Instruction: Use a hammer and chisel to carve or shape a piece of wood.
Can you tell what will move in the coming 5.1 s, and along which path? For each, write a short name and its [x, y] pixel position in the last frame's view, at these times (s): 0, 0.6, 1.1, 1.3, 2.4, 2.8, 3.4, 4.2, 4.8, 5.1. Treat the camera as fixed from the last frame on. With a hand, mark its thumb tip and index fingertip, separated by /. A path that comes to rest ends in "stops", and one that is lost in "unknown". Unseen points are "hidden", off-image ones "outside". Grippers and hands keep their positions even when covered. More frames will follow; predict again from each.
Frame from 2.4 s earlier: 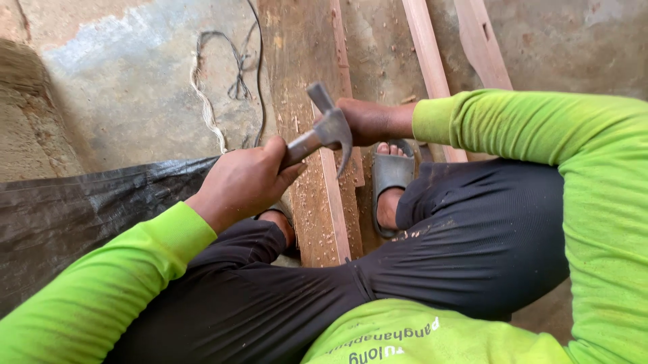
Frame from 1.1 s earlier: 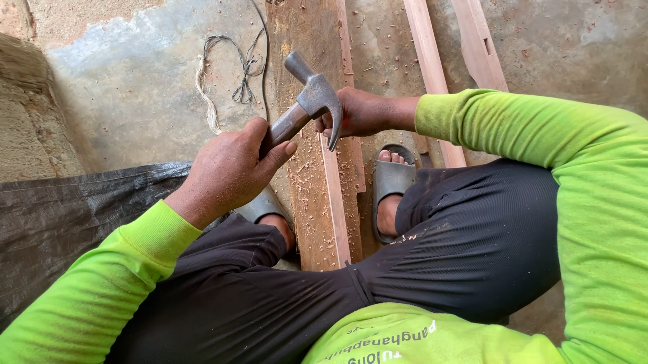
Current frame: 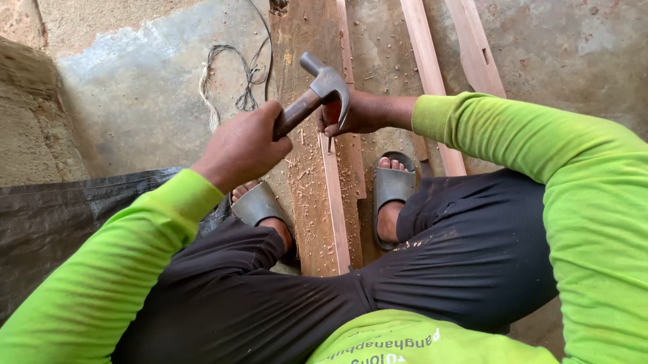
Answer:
claw hammer with wooden handle: [298, 110] [298, 95] [294, 107] [295, 110] [299, 117] [300, 117] [302, 115] [290, 104] [287, 104] [286, 100]
chisel with red-orange handle: [331, 117] [327, 116] [330, 116] [333, 118] [331, 118] [332, 118] [332, 118] [338, 102] stops
left hand: [286, 142]/[271, 129] [285, 135]/[274, 120] [280, 141]/[272, 128] [279, 144]/[271, 130] [283, 151]/[274, 137] [284, 153]/[273, 138] [283, 148]/[274, 133] [276, 138]/[266, 127] stops
right hand: [328, 137]/[326, 126] [321, 140]/[318, 132] [323, 118]/[321, 114] [328, 125]/[322, 116] [325, 126]/[314, 114] [326, 127]/[316, 116] [327, 130]/[319, 120] [329, 114]/[327, 109] [329, 121]/[320, 105] [328, 125]/[323, 118]

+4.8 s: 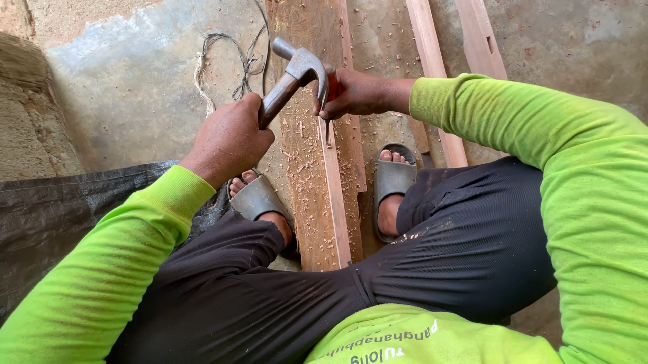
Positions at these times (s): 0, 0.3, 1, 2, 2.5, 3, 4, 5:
claw hammer with wooden handle: [278, 97] [277, 94] [283, 92] [282, 94] [284, 95] [285, 95] [287, 69] [293, 91]
left hand: [264, 134]/[254, 121] [265, 132]/[253, 119] [269, 130]/[259, 118] [269, 130]/[261, 116] [269, 131]/[261, 117] [271, 132]/[263, 117] [274, 114]/[264, 97] [280, 127]/[272, 113]
right hand: [323, 115]/[314, 98] [322, 118]/[317, 111] [320, 120]/[317, 109] [319, 115]/[312, 103] [318, 116]/[311, 102] [318, 117]/[314, 104] [320, 114]/[313, 104] [323, 105]/[313, 90]

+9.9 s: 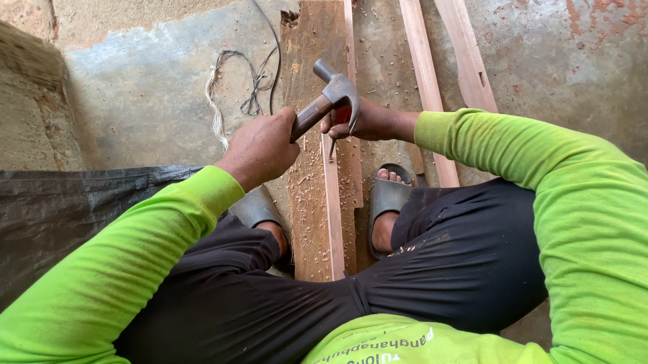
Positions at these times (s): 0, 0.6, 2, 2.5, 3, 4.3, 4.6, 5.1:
claw hammer with wooden handle: [310, 114] [307, 114] [315, 111] [289, 102] [277, 74] [242, 51] [287, 86] [296, 86]
chisel with red-orange handle: [339, 120] [339, 118] [339, 119] [347, 108] [334, 104] [467, 59] [503, 81] [503, 88]
left hand: [293, 145]/[287, 132] [290, 145]/[283, 131] [292, 135]/[291, 125] [282, 134]/[274, 125] [280, 97]/[271, 92] [284, 87]/[272, 68] [316, 119]/[303, 113] [319, 118]/[310, 112]
right hand: [330, 135]/[320, 119] [331, 131]/[320, 113] [329, 132]/[321, 121] [340, 116]/[339, 108] [329, 106]/[327, 108] [469, 27]/[463, 46] [535, 21]/[506, 59] [482, 74]/[480, 79]

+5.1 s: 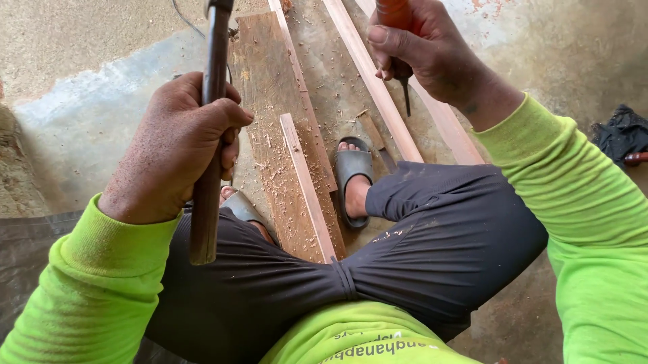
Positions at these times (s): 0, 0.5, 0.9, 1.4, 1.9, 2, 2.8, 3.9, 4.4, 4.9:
claw hammer with wooden handle: [214, 86] [214, 77] [204, 97] [179, 98] [208, 96] [212, 98] [213, 100] [232, 106] [241, 111] [241, 111]
chisel with red-orange handle: [398, 45] [399, 46] [375, 52] [276, 99] [277, 102] [277, 101] [278, 103] stops
left hand: [244, 110]/[235, 107] [245, 100]/[237, 100] [231, 121]/[224, 121] [209, 129]/[202, 127] [230, 123]/[218, 121] [232, 126]/[222, 123] [236, 126]/[222, 125] [242, 133]/[230, 133] [252, 142]/[233, 137] [248, 140]/[232, 138]
right hand: [374, 37]/[379, 43] [370, 24]/[382, 46] [354, 46]/[358, 52] [253, 86]/[268, 94] [259, 90]/[267, 96] [259, 91]/[267, 97] [261, 94]/[268, 96] [262, 103]/[268, 103] stops

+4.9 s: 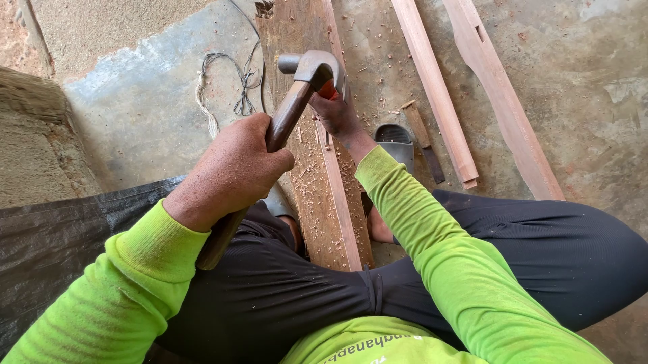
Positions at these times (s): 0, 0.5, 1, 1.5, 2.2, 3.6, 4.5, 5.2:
claw hammer with wooden handle: [281, 124] [283, 125] [284, 127] [279, 106] [266, 67] [286, 90] [265, 97] [277, 109]
left hand: [287, 157]/[270, 153] [288, 160]/[270, 156] [288, 160]/[270, 156] [281, 139]/[263, 132] [275, 94]/[256, 83] [279, 119]/[270, 108] [274, 132]/[253, 119] [279, 143]/[258, 133]
right hand: [304, 91]/[309, 96] [304, 92]/[309, 96] [307, 95]/[312, 103] [305, 96]/[313, 104] [304, 95]/[314, 104] [295, 93]/[305, 99] [292, 83]/[294, 90] [298, 113]/[299, 109]

